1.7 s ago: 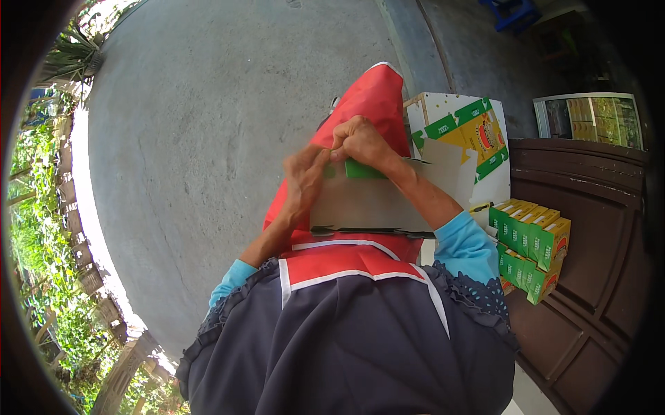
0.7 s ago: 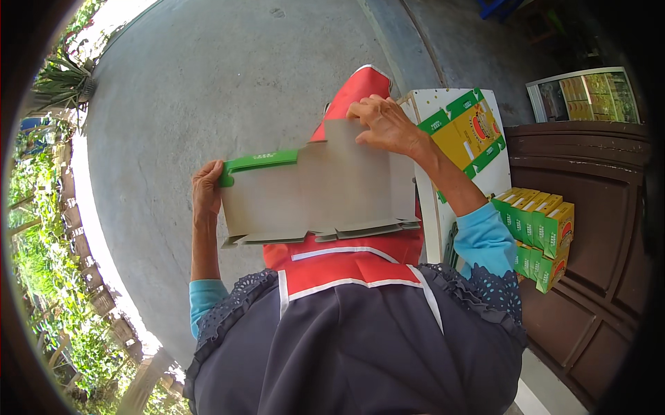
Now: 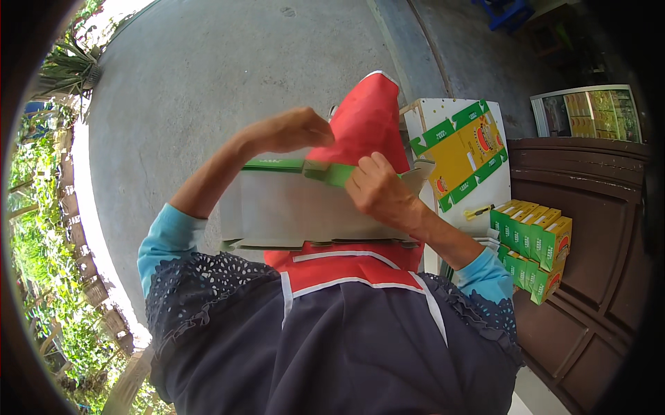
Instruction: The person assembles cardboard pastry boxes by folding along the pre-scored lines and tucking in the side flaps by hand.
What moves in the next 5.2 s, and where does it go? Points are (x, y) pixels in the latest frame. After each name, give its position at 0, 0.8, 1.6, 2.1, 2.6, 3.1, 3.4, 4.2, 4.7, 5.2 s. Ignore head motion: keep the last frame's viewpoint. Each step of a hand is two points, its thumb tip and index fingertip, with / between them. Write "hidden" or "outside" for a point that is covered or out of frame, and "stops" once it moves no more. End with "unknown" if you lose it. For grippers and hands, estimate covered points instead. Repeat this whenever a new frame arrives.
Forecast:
green and yellow cardboard box blank: (317, 205) (341, 203) (384, 203) (403, 198) (426, 222) (518, 254) (489, 278) (469, 282) (496, 277) (496, 277)
left hand: (325, 143)/(324, 144) (352, 173)/(347, 169) (344, 163)/(345, 163) (392, 170)/(391, 167) (383, 163)/(383, 161) (508, 49)/(498, 26) (409, 121)/(408, 119) (397, 167)/(401, 164) (413, 162)/(415, 162) (417, 154)/(417, 155)
right hand: (363, 187)/(366, 187) (362, 149)/(365, 128) (415, 168)/(417, 148) (408, 173)/(403, 169) (391, 164)/(382, 165) (464, 248)/(471, 225) (463, 318)/(466, 315) (468, 323)/(470, 322) (424, 192)/(436, 181) (426, 187)/(438, 173)

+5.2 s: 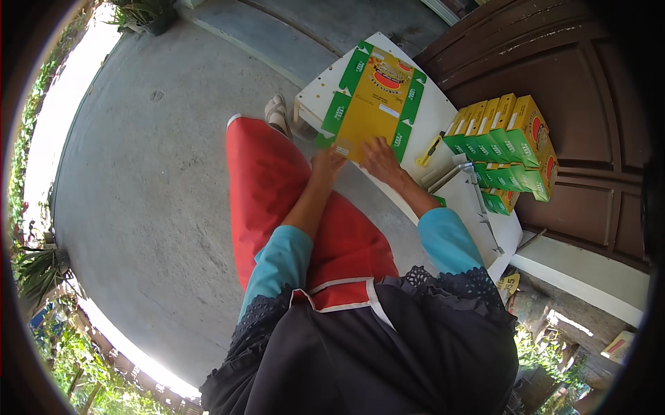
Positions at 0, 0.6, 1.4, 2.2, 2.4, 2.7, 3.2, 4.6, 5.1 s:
thin stack of flat box blanks: (372, 104) (371, 100) (374, 107) (407, 81) (421, 88) (376, 90) (369, 109) (350, 111) (350, 111)
green and yellow cardboard box blank: hidden hidden hidden hidden hidden hidden hidden (344, 122) (268, 133)
left hand: (333, 143)/(336, 143) (322, 131)/(329, 132) (343, 136)/(343, 131) (346, 148)/(346, 155) (339, 146)/(342, 151) (333, 145)/(338, 151) (339, 150)/(340, 153) (298, 142)/(289, 148) (248, 193)/(269, 171)
right hand: (363, 166)/(364, 146) (357, 151)/(359, 144) (402, 140)/(408, 142) (425, 100)/(425, 91) (448, 98)/(445, 90) (359, 130)/(366, 122) (372, 175)/(374, 163) (373, 120)/(368, 111) (317, 188)/(304, 184)

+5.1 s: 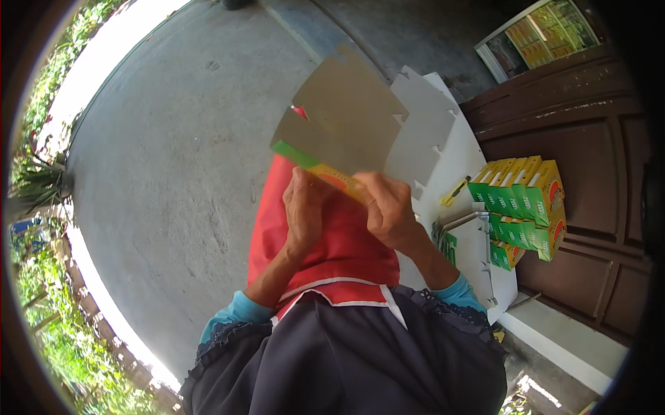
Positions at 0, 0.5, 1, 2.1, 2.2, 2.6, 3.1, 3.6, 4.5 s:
green and yellow cardboard box blank: (338, 124) (298, 167) (300, 162) (298, 190) (301, 189) (299, 204) (298, 207) (297, 224) (309, 238)
left hand: (298, 171)/(322, 160) (260, 217)/(267, 221) (259, 217)/(266, 218) (218, 125)/(243, 131) (221, 118)/(246, 125) (281, 137)/(278, 142) (277, 141)/(277, 139) (275, 171)/(280, 167) (287, 210)/(280, 204)
right hand: (365, 186)/(357, 177) (278, 217)/(273, 202) (259, 214)/(247, 191) (299, 119)/(283, 111) (304, 118)/(290, 112) (300, 150)/(294, 142) (300, 140)/(312, 136) (333, 161)/(326, 157) (305, 206)/(311, 200)

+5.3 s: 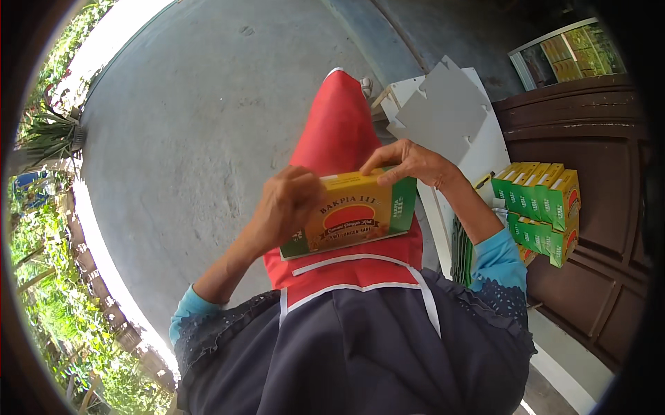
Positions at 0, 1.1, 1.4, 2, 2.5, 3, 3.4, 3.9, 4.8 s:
green and yellow cardboard box blank: (348, 213) (340, 207) (343, 208) (334, 201) (335, 201) (311, 156) (318, 154) (315, 176) (329, 178)
left hand: (318, 203)/(318, 194) (321, 168)/(316, 161) (324, 168)/(316, 169) (276, 212)/(273, 173) (275, 226)/(300, 206) (238, 167)/(255, 160) (265, 198)/(279, 186) (234, 231)/(235, 216) (255, 168)/(260, 174)
right hand: (379, 186)/(366, 174) (338, 169)/(339, 161) (357, 161)/(365, 163) (389, 200)/(379, 178) (387, 188)/(375, 173) (417, 114)/(397, 127) (398, 85)/(411, 62) (370, 129)/(365, 125) (363, 125)/(359, 129)

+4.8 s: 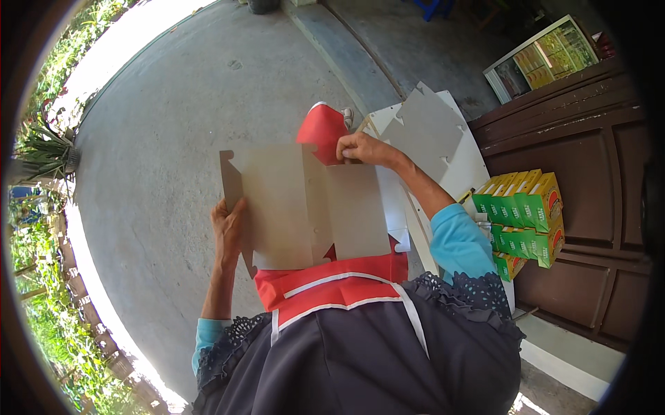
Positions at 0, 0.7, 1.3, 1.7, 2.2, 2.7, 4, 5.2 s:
green and yellow cardboard box blank: (314, 205) (327, 205) (335, 204) (334, 208) (335, 208) (345, 213) (358, 212) (345, 201)
left hand: (245, 196)/(249, 202) (262, 194)/(268, 196) (272, 195)/(277, 195) (272, 197)/(276, 198) (269, 196)/(274, 194) (281, 167)/(286, 174) (300, 169)/(291, 156) (289, 203)/(291, 207)
right hand: (344, 155)/(340, 159) (348, 156)/(351, 149) (347, 156)/(340, 144) (345, 170)/(343, 168) (354, 179)/(338, 157) (318, 167)/(312, 161) (298, 156)/(301, 148) (299, 146)/(302, 144)

